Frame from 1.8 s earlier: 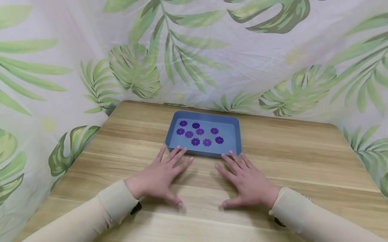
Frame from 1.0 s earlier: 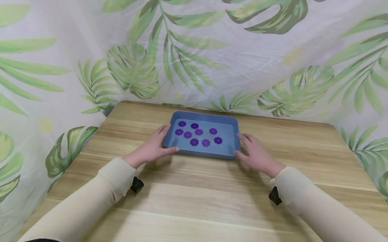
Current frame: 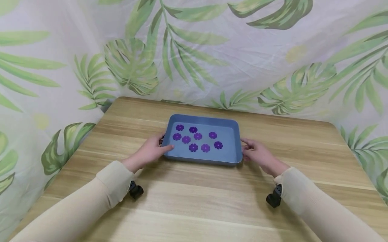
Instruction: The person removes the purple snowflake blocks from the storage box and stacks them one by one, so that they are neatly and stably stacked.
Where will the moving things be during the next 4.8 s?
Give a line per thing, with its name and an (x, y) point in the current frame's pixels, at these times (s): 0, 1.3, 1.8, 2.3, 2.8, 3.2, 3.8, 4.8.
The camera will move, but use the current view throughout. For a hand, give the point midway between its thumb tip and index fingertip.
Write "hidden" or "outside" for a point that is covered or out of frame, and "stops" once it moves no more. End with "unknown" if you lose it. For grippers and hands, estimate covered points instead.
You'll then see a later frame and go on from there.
blue storage tray: (202, 140) (201, 149) (200, 151) (198, 153) stops
dark purple snowflake block: (218, 145) (216, 155) (215, 159) (215, 159) (215, 159) (215, 159) (215, 160) (222, 148)
purple snowflake block: (213, 135) (211, 145) (209, 148) stops
purple snowflake block: (206, 148) (203, 158) (201, 162) stops
purple snowflake block: (198, 136) (196, 145) (193, 149) stops
left hand: (163, 138) (164, 149) (160, 150) unknown
right hand: (233, 144) (232, 153) (231, 156) (230, 149) (213, 155) (210, 158) (209, 160) (218, 147)

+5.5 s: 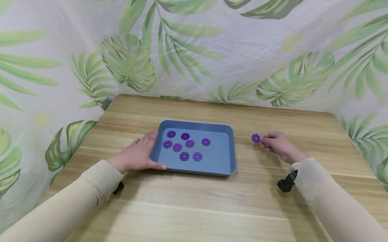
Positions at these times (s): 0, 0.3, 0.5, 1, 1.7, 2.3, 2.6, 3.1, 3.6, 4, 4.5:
dark purple snowflake block: (256, 138) (263, 142) (265, 144) (264, 145) (264, 145) (264, 146) hidden hidden hidden (262, 146) (262, 146)
right hand: (251, 140) (258, 144) (260, 146) (259, 146) (259, 146) (259, 146) (247, 139) (216, 132) (205, 135) (201, 142) (200, 142)

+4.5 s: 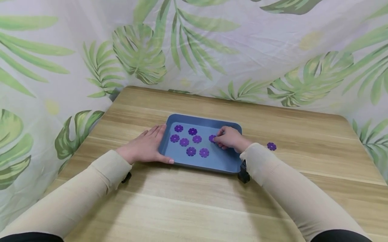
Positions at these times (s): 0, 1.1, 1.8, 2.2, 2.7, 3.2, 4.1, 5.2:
purple snowflake block: (213, 138) (214, 139) (220, 134) (228, 133) (243, 131) (257, 133) (275, 140) (274, 144)
right hand: (208, 138) (210, 136) (217, 134) (225, 132) (239, 131) (253, 133) (269, 141) (269, 144)

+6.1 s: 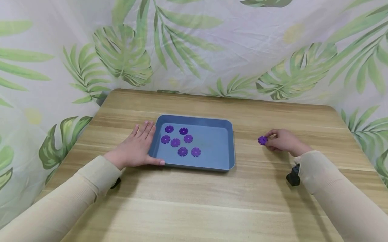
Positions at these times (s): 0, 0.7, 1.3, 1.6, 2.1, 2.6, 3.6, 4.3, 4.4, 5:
purple snowflake block: (196, 152) (196, 152) (196, 152) (196, 152) (196, 152) (196, 152) (196, 152) (198, 152) (199, 152) (208, 140)
right hand: (256, 141) (254, 140) (255, 134) (253, 126) (221, 126) (197, 140) (190, 151) (192, 153) (193, 153) (204, 139)

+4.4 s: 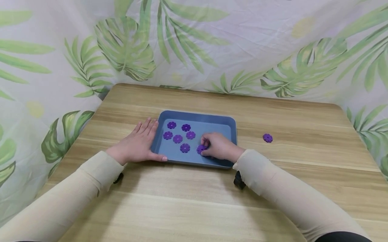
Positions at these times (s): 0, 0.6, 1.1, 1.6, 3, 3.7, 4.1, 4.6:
purple snowflake block: (201, 149) (211, 137) (222, 133) (242, 130) (272, 135) (270, 137) stops
right hand: (195, 150) (207, 136) (219, 132) (237, 130) (267, 135) stops

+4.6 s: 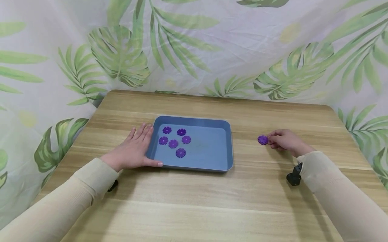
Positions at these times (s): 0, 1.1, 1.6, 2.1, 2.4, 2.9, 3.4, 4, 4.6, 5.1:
purple snowflake block: (186, 140) (186, 140) (186, 140) (186, 140) (186, 140) (186, 140) (186, 140) (186, 140) (191, 134) (203, 127)
right hand: (259, 139) (259, 128) (224, 123) (198, 125) (189, 130) (184, 136) (180, 141) (181, 140) (188, 133) (199, 128)

